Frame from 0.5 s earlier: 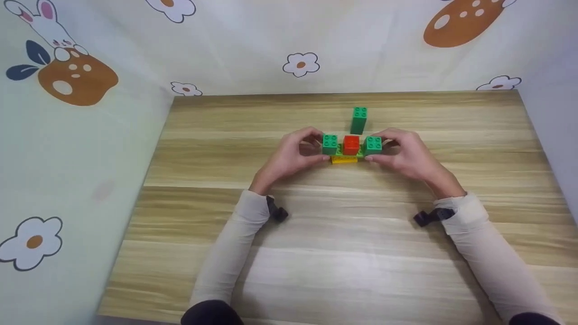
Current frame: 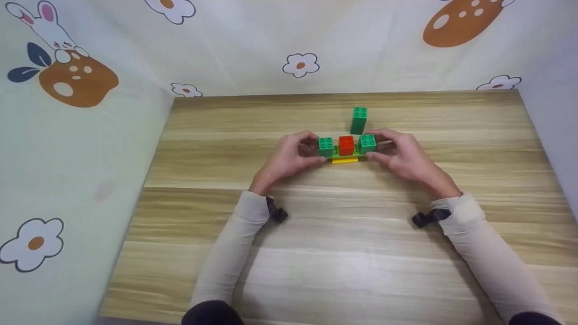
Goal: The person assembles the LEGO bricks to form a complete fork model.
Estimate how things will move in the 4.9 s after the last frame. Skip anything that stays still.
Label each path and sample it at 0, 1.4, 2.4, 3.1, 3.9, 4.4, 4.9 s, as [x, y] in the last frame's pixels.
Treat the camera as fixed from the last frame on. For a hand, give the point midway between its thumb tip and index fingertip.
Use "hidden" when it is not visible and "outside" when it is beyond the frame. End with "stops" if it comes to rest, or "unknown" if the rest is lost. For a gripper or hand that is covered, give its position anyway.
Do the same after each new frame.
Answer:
green and red LEGO three-prong assembly: [346, 148] [345, 152] [345, 152] [345, 152] [339, 138] [338, 120] [351, 128]
yellow LEGO plate: [345, 161] [345, 161] [344, 162] [344, 162] [339, 149] [339, 131] [350, 140]
tall green LEGO brick stack: [359, 121] [359, 121] [359, 121] [359, 121] [369, 126] [359, 144] [349, 152]
left hand: [320, 155] [321, 158] [322, 159] [324, 157] [316, 144] [313, 127] [325, 131]
right hand: [363, 149] [361, 156] [367, 154] [361, 123] [369, 128] [358, 145] [349, 151]

